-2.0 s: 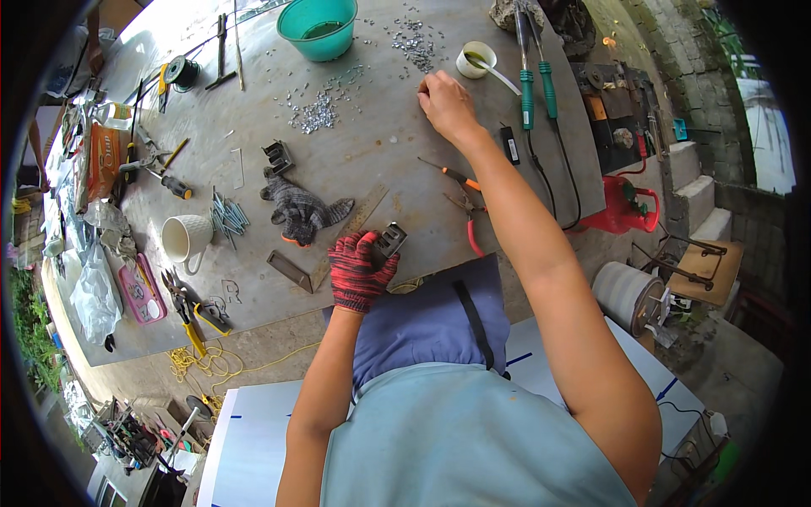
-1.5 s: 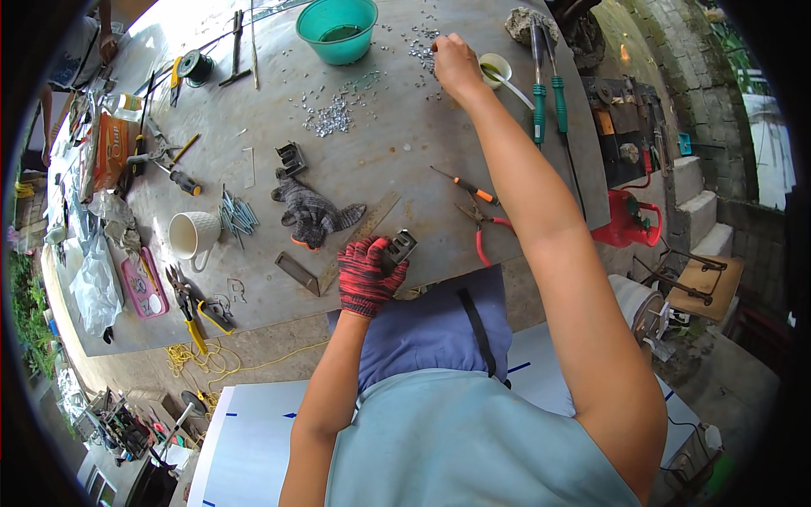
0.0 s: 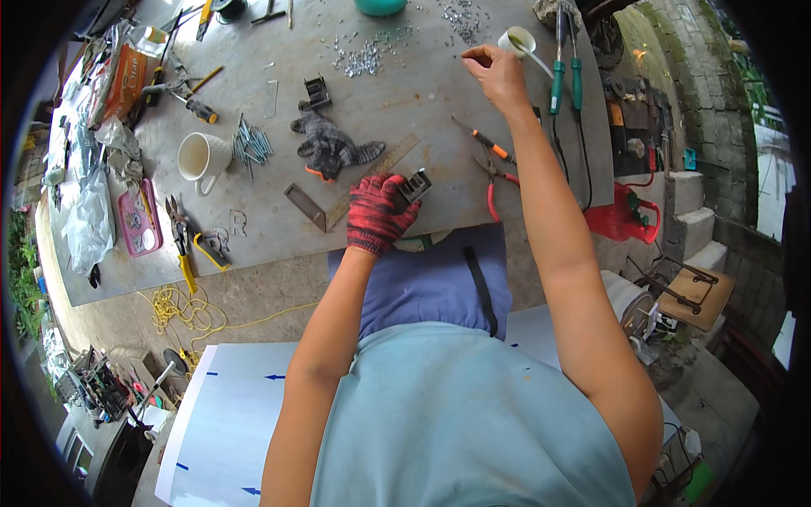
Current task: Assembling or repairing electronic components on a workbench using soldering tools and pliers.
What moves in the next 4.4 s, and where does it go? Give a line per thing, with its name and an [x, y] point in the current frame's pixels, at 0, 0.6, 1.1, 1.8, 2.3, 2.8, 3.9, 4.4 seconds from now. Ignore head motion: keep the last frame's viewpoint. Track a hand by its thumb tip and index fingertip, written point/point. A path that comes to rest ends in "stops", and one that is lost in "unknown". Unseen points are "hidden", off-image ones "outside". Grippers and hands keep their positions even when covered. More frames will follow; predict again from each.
orange and black screwdriver: [488, 143] [488, 143] [488, 143] [488, 143] [484, 140] [473, 178] [446, 202] [447, 199]
right hand: [465, 62]/[464, 57] [435, 191]/[438, 186] [427, 194]/[430, 188] [465, 193]/[464, 186] [489, 147]/[493, 135] [484, 190]/[484, 177] [452, 213]/[452, 206] [459, 213]/[453, 200]

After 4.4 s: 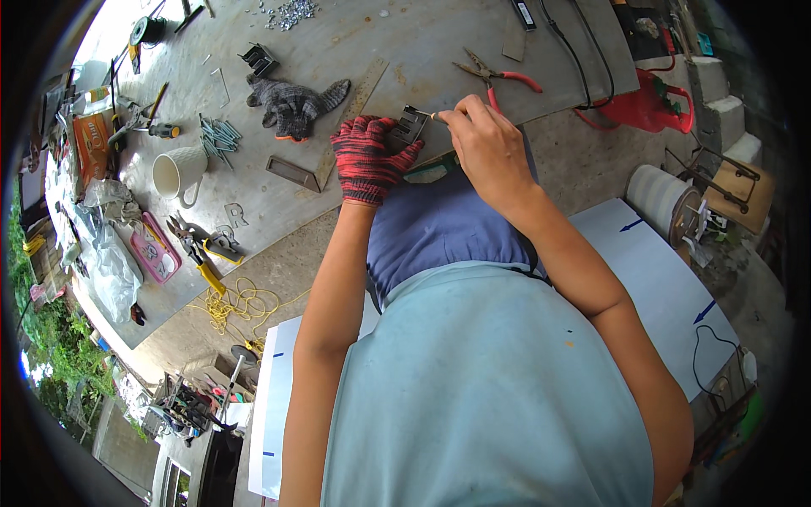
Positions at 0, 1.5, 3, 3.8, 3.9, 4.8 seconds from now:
small dark metal bracket: [411, 124] [407, 126] [407, 126] [394, 129] [398, 120] [437, 104]
orange and black screwdriver: [438, 117] [447, 118] [514, 53] [510, 39] [518, 45] [518, 45]
gas torch with bent soldering tip: [659, 13] [659, 13] [659, 13] [659, 13] [659, 13] outside
gray knit work glove: [294, 106] [293, 99] [267, 137] stops
left hand: [417, 149]/[390, 124] [301, 111]/[264, 112] [399, 151]/[361, 125] [389, 150]/[367, 132] [390, 148]/[368, 128] [422, 142]/[392, 131]
right hand: [458, 129]/[447, 116] [462, 123]/[450, 116] [519, 61]/[520, 51] [521, 45]/[522, 34] [564, 38]/[564, 28] outside

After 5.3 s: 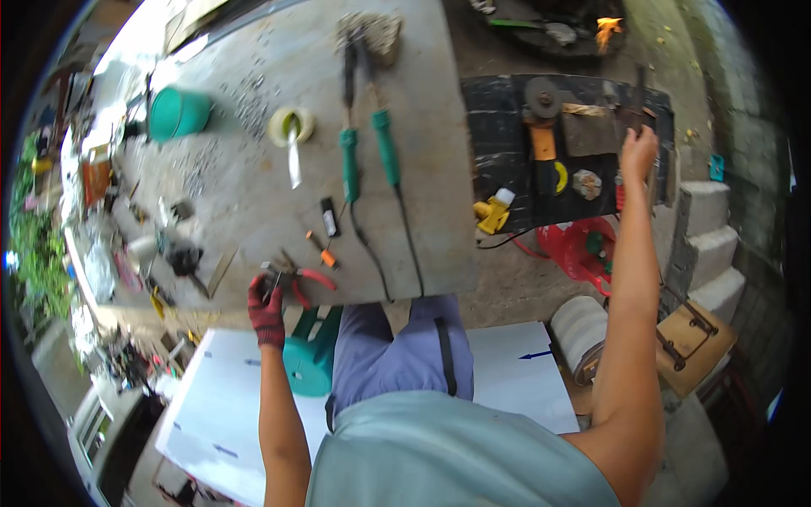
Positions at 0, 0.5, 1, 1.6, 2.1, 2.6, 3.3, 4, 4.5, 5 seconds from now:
gas torch with bent soldering tip: [637, 108] [408, 251] [316, 285] [322, 282] stops
left hand: [279, 289]/[263, 274] [290, 282]/[272, 274] [299, 279]/[278, 271] [304, 277]/[282, 271] stops
right hand: [631, 126]/[642, 124] [436, 302]/[436, 275] [356, 317]/[323, 291] [362, 311]/[327, 288] [358, 305]/[323, 286] [361, 304]/[327, 284] [359, 302]/[325, 284] stops

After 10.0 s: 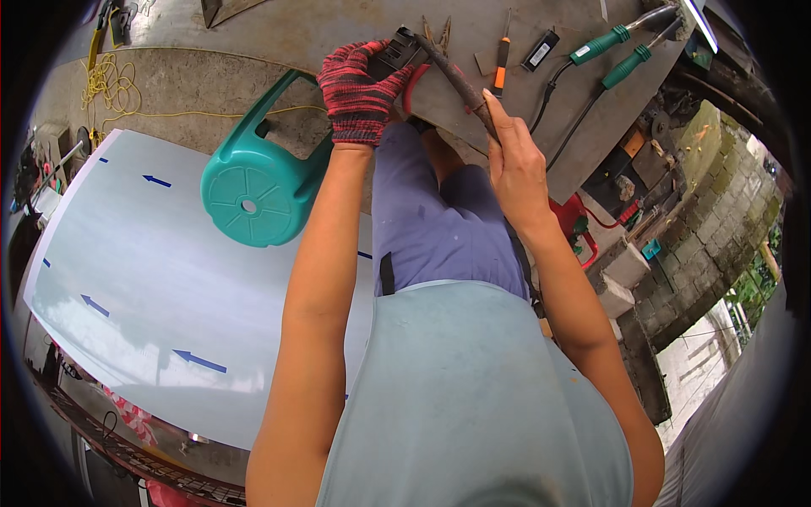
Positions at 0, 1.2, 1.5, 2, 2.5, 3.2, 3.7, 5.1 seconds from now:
gas torch with bent soldering tip: [464, 87] [455, 89] [456, 89] [458, 88] [460, 88] [461, 87] [542, 114] [665, 161]
left hand: [409, 69]/[383, 44] [422, 69]/[382, 46] [395, 60]/[377, 42] [391, 21]/[363, 25] [393, 21]/[361, 26] [397, 22]/[368, 26] [364, 22]/[363, 26] [253, 55]/[254, 59]
right hand: [494, 142]/[491, 92] [476, 143]/[478, 97] [477, 143]/[480, 94] [485, 135]/[482, 89] [485, 138]/[485, 91] [487, 135]/[486, 91] [535, 168]/[555, 130] [655, 175]/[661, 177]

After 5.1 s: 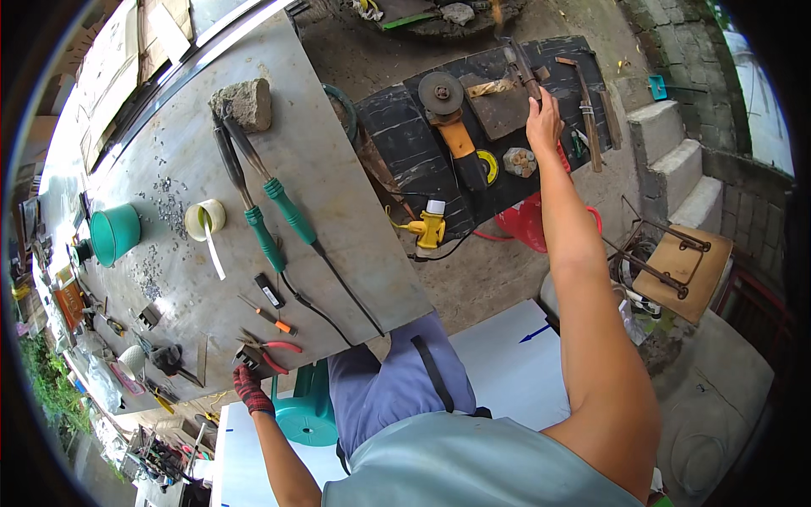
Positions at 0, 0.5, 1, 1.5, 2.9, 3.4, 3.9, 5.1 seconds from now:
gas torch with bent soldering tip: [526, 74] [535, 76] [525, 81] [540, 113] stops
left hand: [241, 359]/[244, 358] [240, 359]/[244, 359] [248, 358]/[251, 357] [263, 353]/[257, 346] [273, 338]/[251, 326] [276, 336]/[243, 319] [271, 342]/[242, 330] [271, 336]/[248, 336]
right hand: [538, 99]/[547, 88] [540, 101]/[550, 90] [541, 112]/[561, 100] [489, 211]/[497, 194] [432, 290]/[428, 268] [422, 291]/[416, 270] [390, 312]/[381, 294] [362, 332]/[352, 317]

